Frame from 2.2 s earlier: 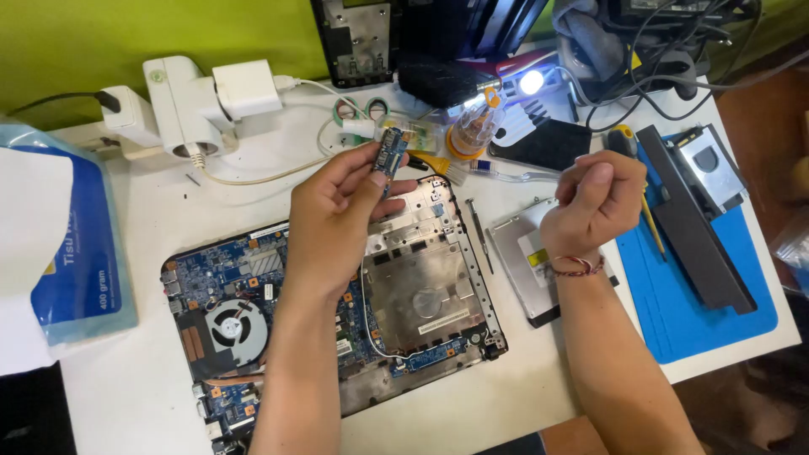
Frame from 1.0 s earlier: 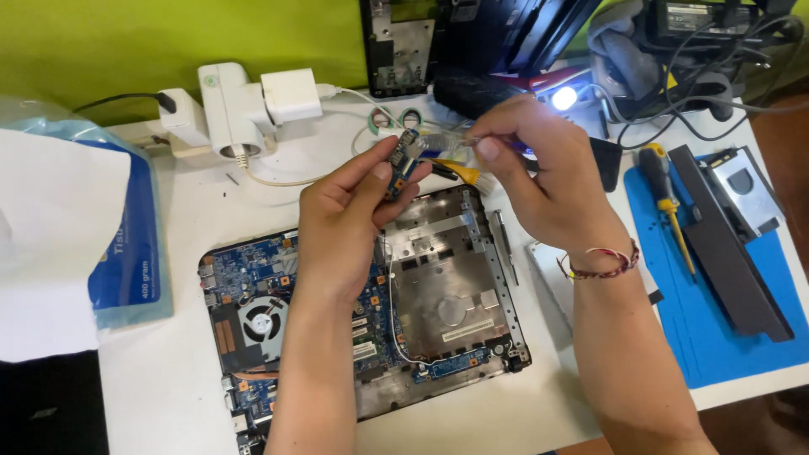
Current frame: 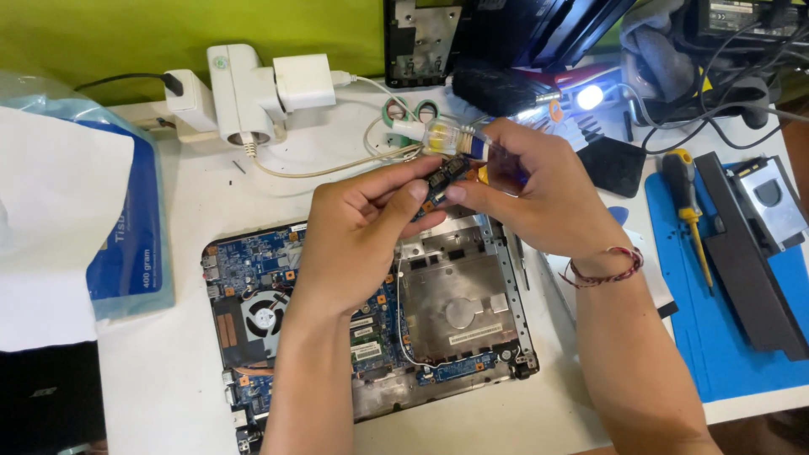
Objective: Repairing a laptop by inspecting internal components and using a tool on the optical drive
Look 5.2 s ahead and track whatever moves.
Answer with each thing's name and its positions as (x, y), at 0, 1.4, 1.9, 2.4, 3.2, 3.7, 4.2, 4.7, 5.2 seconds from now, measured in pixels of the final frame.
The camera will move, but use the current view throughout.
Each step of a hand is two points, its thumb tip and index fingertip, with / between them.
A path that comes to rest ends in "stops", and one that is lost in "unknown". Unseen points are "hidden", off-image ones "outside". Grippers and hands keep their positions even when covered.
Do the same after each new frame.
small blue USB circuit board: (442, 178) (433, 166) (433, 166) (427, 159) (430, 162) (435, 160) (436, 161) (439, 165) (442, 171)
clear and blue toothbrush: (508, 162) (493, 174) (494, 180) (498, 172) (509, 168) (481, 195) (485, 197) (547, 156) (539, 162)
left hand: (423, 188)/(435, 161) (429, 201)/(431, 149) (423, 203)/(425, 148) (419, 198)/(416, 142) (405, 178)/(417, 143) (405, 172)/(419, 143) (405, 171)/(422, 144) (409, 174)/(426, 144) (422, 185)/(430, 153)
right hand: (449, 190)/(465, 169) (458, 179)/(479, 183) (455, 190)/(479, 186) (461, 178)/(480, 182) (477, 173)/(499, 175) (444, 206)/(453, 201) (446, 209)/(461, 206) (515, 160)/(535, 161) (500, 171)/(518, 171)

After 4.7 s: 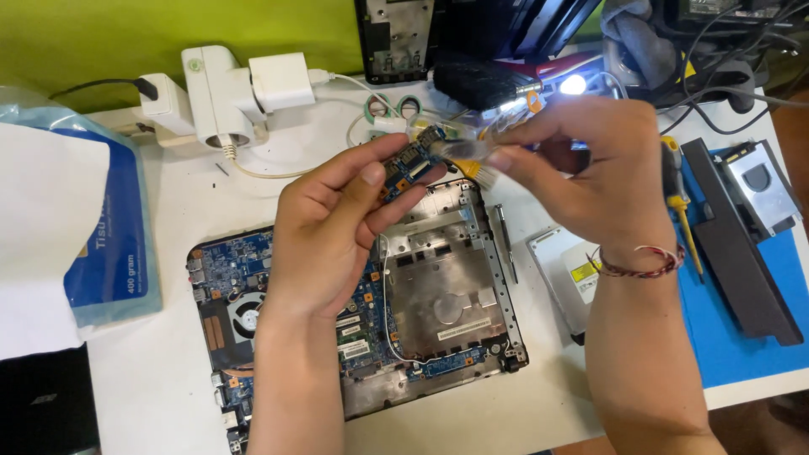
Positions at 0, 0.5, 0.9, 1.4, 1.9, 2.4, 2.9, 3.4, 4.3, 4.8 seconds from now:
small blue USB circuit board: (412, 161) (415, 167) (414, 170) (410, 169) (419, 186) (431, 196) (420, 174) (422, 181) (424, 190) (421, 177)
clear and blue toothbrush: (521, 148) (513, 155) (518, 149) (541, 112) (533, 159) (538, 169) (469, 175) (490, 173) (477, 174) (464, 185)
left hand: (381, 171)/(400, 141) (395, 181)/(403, 149) (392, 179)/(404, 151) (380, 181)/(394, 151) (408, 202)/(415, 153) (430, 227)/(435, 176) (419, 203)/(417, 153) (420, 206)/(419, 161) (425, 211)/(424, 162) (417, 207)/(420, 164)
right hand: (489, 153)/(510, 153) (474, 165)/(494, 164) (484, 161)/(513, 158) (515, 102)/(526, 115) (466, 173)/(474, 160) (472, 174)/(481, 177) (435, 186)/(458, 180) (454, 187)/(482, 186) (440, 183)/(472, 178) (427, 195)/(457, 187)

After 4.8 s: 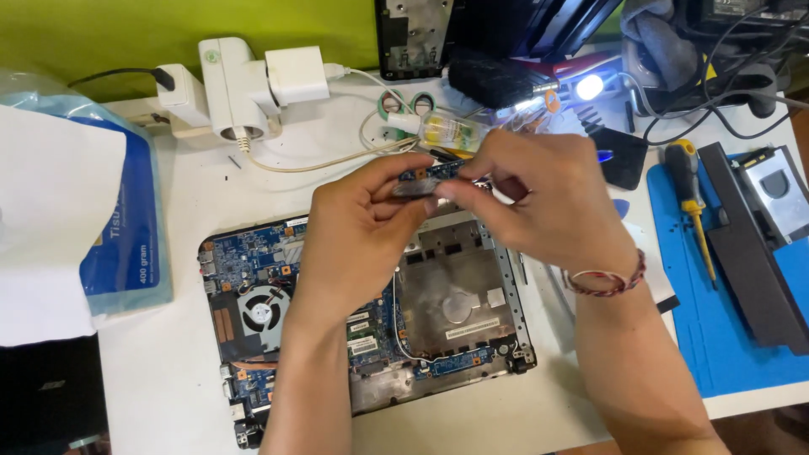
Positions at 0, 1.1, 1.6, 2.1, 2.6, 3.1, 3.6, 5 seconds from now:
small blue USB circuit board: (436, 174) (442, 203) (454, 212) (442, 197) (442, 205) (424, 188) (427, 191) (432, 188)
clear and blue toothbrush: (480, 183) (485, 201) (518, 197) (526, 182) (517, 197) (534, 187) (526, 170) (497, 170)
left hand: (432, 204)/(436, 161) (443, 225)/(448, 181) (452, 236)/(461, 190) (439, 219)/(441, 176) (430, 232)/(441, 179) (422, 214)/(418, 166) (424, 215)/(425, 171) (434, 207)/(437, 173)
right hand: (443, 192)/(473, 186) (443, 211)/(473, 209) (476, 211)/(512, 205) (488, 200)/(523, 188) (477, 215)/(511, 212) (492, 203)/(528, 199) (486, 185)/(523, 173) (455, 183)/(494, 175)

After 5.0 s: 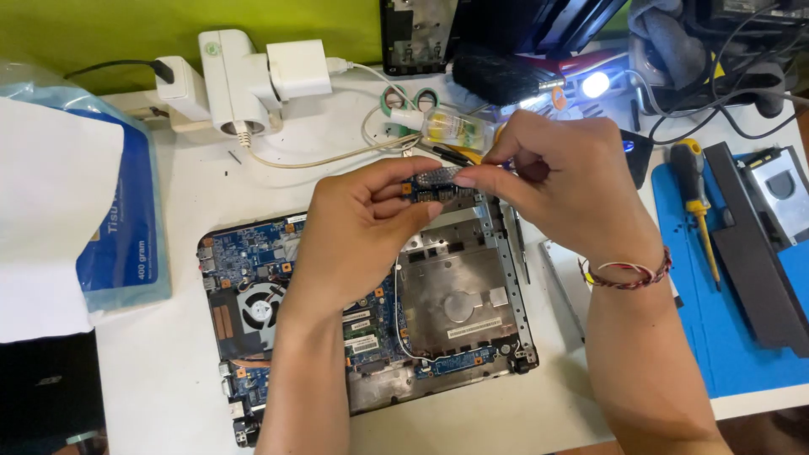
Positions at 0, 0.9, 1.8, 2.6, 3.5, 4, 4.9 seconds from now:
small blue USB circuit board: (436, 186) (432, 181) (435, 183) (452, 185) (453, 192) (444, 192) (437, 182)
clear and blue toothbrush: (503, 168) (516, 171) (518, 186) (496, 188) (518, 183) (489, 186) (525, 148)
left hand: (439, 205)/(442, 170) (433, 202)/(431, 158) (428, 208)/(431, 160) (449, 222)/(454, 162) (438, 210)/(444, 176) (436, 219)/(450, 165) (442, 199)/(431, 161)
right hand: (460, 181)/(500, 174) (474, 189)/(514, 178) (479, 208)/(514, 199) (458, 206)/(491, 189) (481, 201)/(515, 192) (450, 207)/(481, 191) (480, 157)/(514, 145)

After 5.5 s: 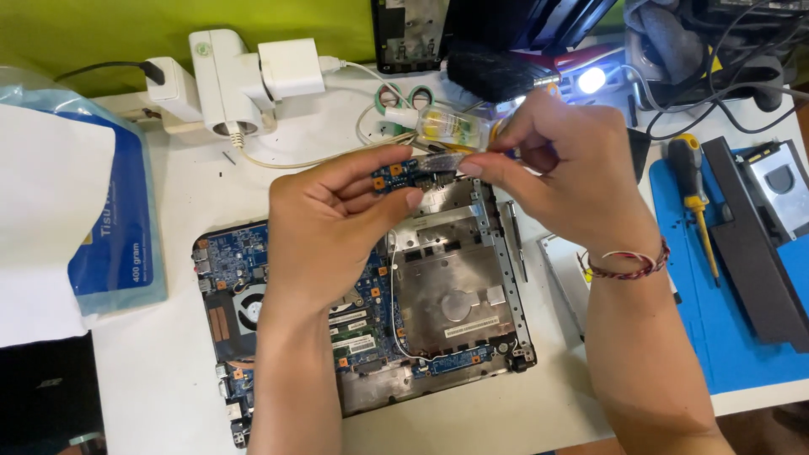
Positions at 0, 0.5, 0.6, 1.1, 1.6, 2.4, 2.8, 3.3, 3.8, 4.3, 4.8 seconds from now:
small blue USB circuit board: (416, 172) (411, 166) (413, 173) (439, 183) (440, 179) (426, 177) (429, 176) (442, 179) (444, 183) (438, 178) (435, 179)
clear and blue toothbrush: (507, 154) (569, 112) (562, 121) (530, 163) (523, 146) (506, 167) (514, 167) (511, 182) (509, 181) (536, 158) (523, 159)
left hand: (420, 194)/(408, 151) (412, 186)/(401, 140) (412, 184)/(414, 163) (429, 206)/(437, 201) (444, 200)/(442, 147) (429, 199)/(422, 146) (436, 197)/(428, 151) (440, 207)/(439, 158) (436, 204)/(446, 156) (447, 200)/(435, 152) (444, 199)/(434, 153)
right hand: (464, 166)/(511, 156) (533, 100)/(575, 110) (519, 121)/(555, 127) (457, 202)/(458, 159) (504, 170)/(460, 111) (459, 173)/(457, 105) (478, 173)/(465, 104) (466, 193)/(453, 116) (465, 191)/(458, 117) (492, 161)/(495, 103) (483, 159)/(482, 106)

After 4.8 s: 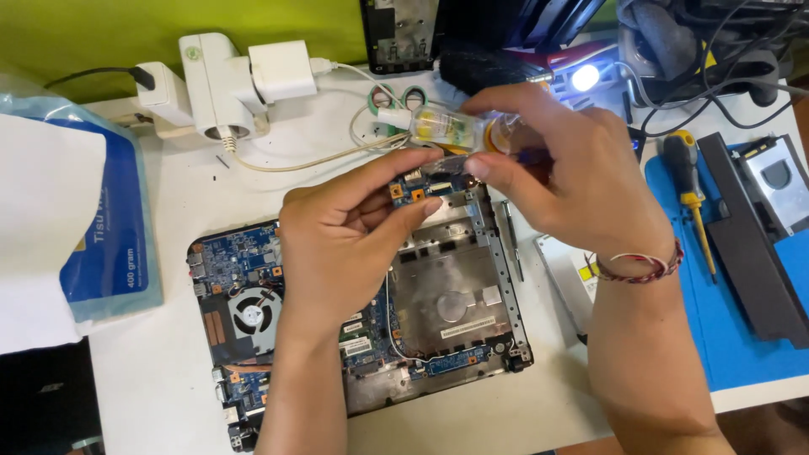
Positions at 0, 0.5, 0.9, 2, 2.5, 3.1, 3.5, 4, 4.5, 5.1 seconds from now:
small blue USB circuit board: (427, 181) (413, 163) (424, 166) (411, 179) (437, 190) (481, 228) (570, 247) (628, 266) (633, 273) (712, 278)
clear and blue toothbrush: (516, 159) (512, 150) (514, 154) (499, 131) (487, 139) (536, 203) (627, 240) (688, 273) (700, 277) (768, 305)
left hand: (436, 201)/(425, 155) (419, 183)/(407, 132) (424, 191)/(426, 143) (414, 191)/(411, 163) (443, 206)/(435, 163) (475, 253)/(473, 197) (542, 285)/(526, 221) (651, 358)/(634, 279) (624, 355)/(619, 231) (633, 346)/(634, 230)
right hand: (475, 160)/(474, 107) (492, 141)/(471, 133) (457, 159)/(461, 149) (484, 143)/(461, 76) (442, 213)/(434, 175) (494, 248)/(478, 204) (569, 268)/(578, 236) (622, 285)/(646, 259) (636, 293)/(655, 271) (711, 298)/(733, 289)

